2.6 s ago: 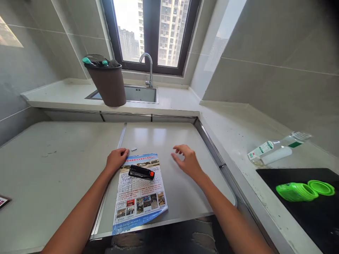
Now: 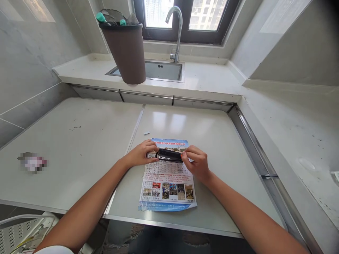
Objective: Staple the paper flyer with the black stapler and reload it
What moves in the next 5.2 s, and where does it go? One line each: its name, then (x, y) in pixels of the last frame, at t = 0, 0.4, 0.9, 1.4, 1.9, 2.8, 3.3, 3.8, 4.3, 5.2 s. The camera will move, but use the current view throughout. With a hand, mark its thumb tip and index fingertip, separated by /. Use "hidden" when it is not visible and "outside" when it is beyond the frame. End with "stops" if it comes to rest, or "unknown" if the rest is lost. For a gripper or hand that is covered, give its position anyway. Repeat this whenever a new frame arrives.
black stapler with orange button: (170, 155) (170, 155) (171, 156) (172, 153) (171, 150) (180, 146) (174, 153) (177, 157) stops
short staple piece: hidden hidden hidden hidden hidden hidden hidden hidden (189, 140) (201, 133)
short staple piece: hidden hidden hidden hidden hidden hidden hidden hidden (190, 140) (203, 132)
left hand: (159, 159)/(159, 155) (160, 160)/(156, 155) (161, 160)/(155, 156) (160, 155)/(157, 153) (160, 144)/(159, 142) (155, 143)/(155, 138) (156, 145)/(152, 138) (161, 178)/(163, 166) (149, 137)/(149, 140) (147, 137)/(151, 134)
right hand: (184, 153)/(186, 163) (184, 153)/(187, 163) (185, 155)/(189, 163) (173, 158)/(172, 148) (180, 155)/(171, 152) (184, 149)/(180, 145) (174, 159)/(175, 155) (162, 180)/(159, 181) (189, 143)/(188, 145) (174, 158)/(174, 150)

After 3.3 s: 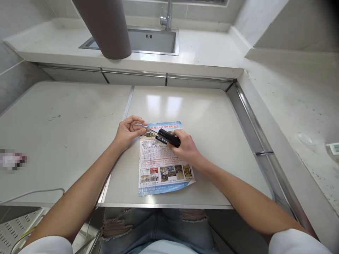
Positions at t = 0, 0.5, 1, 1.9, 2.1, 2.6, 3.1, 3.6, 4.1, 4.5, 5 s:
black stapler with orange button: (168, 138) (171, 142) (171, 142) (170, 141) (169, 141) (172, 135) (172, 135) (185, 123) (173, 130) (170, 135) (170, 135)
long silver staple strip: (138, 119) (138, 119) (139, 120) (139, 120) (142, 117) (144, 125) (150, 127) hidden hidden hidden hidden
short staple piece: hidden hidden (184, 123) (196, 114) stops
short staple piece: hidden hidden (185, 122) (199, 114) stops
left hand: (147, 131)/(143, 123) (154, 165)/(155, 153) (139, 123)/(139, 127) (138, 124)/(142, 119) (136, 122)/(144, 118) (145, 126)/(143, 124) (146, 126)/(145, 124) (148, 128)/(143, 122) (149, 130)/(152, 126) (153, 137)/(157, 136) (156, 139)/(158, 137)
right hand: (169, 145)/(170, 141) (155, 167)/(153, 169) (184, 127)/(183, 129) (169, 143)/(167, 135) (166, 147)/(164, 136) (173, 138)/(168, 128) (173, 138)/(169, 129) (189, 123)/(188, 116) (176, 132)/(170, 125) (173, 136)/(166, 129) (172, 137)/(165, 130)

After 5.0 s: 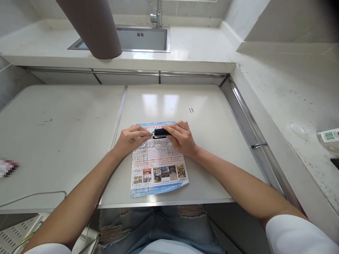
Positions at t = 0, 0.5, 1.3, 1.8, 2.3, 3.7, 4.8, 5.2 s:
black stapler with orange button: (164, 133) (164, 131) (163, 134) (163, 135) (163, 134) (160, 139) (185, 120) (182, 123)
printed paper flyer: (158, 158) (158, 158) (158, 158) (158, 158) (158, 158) (158, 158) (158, 158) (151, 152)
left hand: (150, 137)/(152, 136) (150, 139)/(152, 139) (151, 137)/(152, 138) (151, 138)/(153, 139) (151, 138)/(153, 138) (152, 137)/(152, 137) (144, 129)/(146, 123) (144, 129)/(145, 123)
right hand: (167, 135)/(159, 128) (168, 134)/(161, 127) (167, 136)/(159, 128) (166, 137)/(158, 130) (167, 136)/(160, 129) (164, 141)/(155, 135) (189, 120)/(183, 116) (185, 124)/(179, 119)

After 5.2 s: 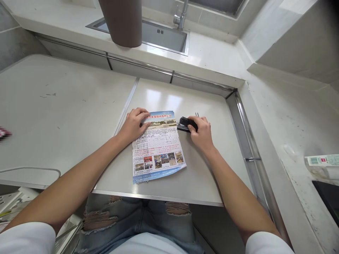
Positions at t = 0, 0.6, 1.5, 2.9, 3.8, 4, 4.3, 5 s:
black stapler with orange button: (188, 125) (182, 130) (179, 131) (179, 129) (194, 120) (176, 130) (164, 137) (177, 139)
printed paper flyer: (157, 145) (159, 149) (159, 151) (158, 151) (158, 151) (158, 151) (158, 151) (170, 152)
left hand: (149, 123)/(152, 117) (153, 127)/(156, 121) (153, 128)/(158, 123) (153, 128)/(156, 125) (153, 128)/(156, 125) (153, 128)/(157, 125) (150, 124)/(156, 125) (144, 120)/(152, 120)
right hand: (190, 126)/(186, 121) (179, 131)/(174, 124) (183, 134)/(169, 128) (180, 133)/(171, 124) (192, 122)/(192, 114) (176, 131)/(174, 120) (163, 140)/(159, 125) (176, 142)/(177, 140)

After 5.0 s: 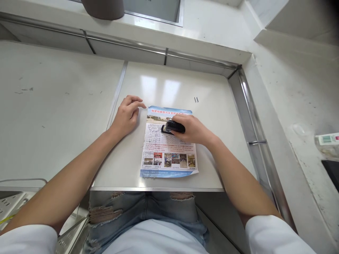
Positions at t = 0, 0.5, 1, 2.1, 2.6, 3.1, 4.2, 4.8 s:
black stapler with orange button: (174, 128) (193, 126) (147, 126) (147, 126) (147, 126) (156, 124) (167, 122) (167, 122)
printed paper flyer: (169, 142) (185, 139) (186, 139) (139, 137) (133, 139) (148, 138) (161, 139) (161, 139)
left hand: (137, 110)/(146, 109) (137, 109)/(146, 110) (137, 109)/(146, 111) (125, 96)/(128, 100) (124, 98)/(127, 101) (142, 111)/(144, 114) (153, 127)/(152, 124) (154, 127)/(152, 124)
right hand: (174, 131)/(175, 129) (192, 122)/(198, 123) (203, 98)/(205, 106) (146, 113)/(140, 103) (142, 108)/(135, 105) (161, 130)/(155, 124) (181, 114)/(180, 123) (183, 115)/(187, 128)

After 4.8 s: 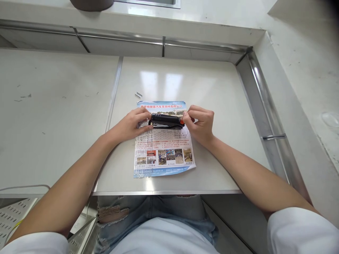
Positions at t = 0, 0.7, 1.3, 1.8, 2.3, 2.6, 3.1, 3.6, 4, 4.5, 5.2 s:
black stapler with orange button: (167, 121) (166, 120) (166, 121) (166, 121) (166, 120) (167, 120) (168, 115) (169, 118) (170, 119) (179, 109) (175, 114)
left hand: (154, 127)/(152, 124) (154, 127)/(151, 124) (154, 127)/(151, 123) (154, 127)/(153, 121) (155, 127)/(150, 123) (153, 124)/(152, 123) (147, 111)/(148, 108) (146, 109)/(150, 110) (149, 114)/(153, 112) (148, 115)/(150, 113) (150, 119)/(150, 116)
right hand: (185, 112)/(190, 125) (185, 118)/(194, 127) (185, 117)/(194, 126) (181, 111)/(189, 121) (180, 109)/(187, 120) (167, 124)/(171, 120) (174, 122)/(168, 114) (170, 127)/(166, 121) (170, 128)/(167, 120) (184, 110)/(181, 102) (174, 119)/(176, 111)

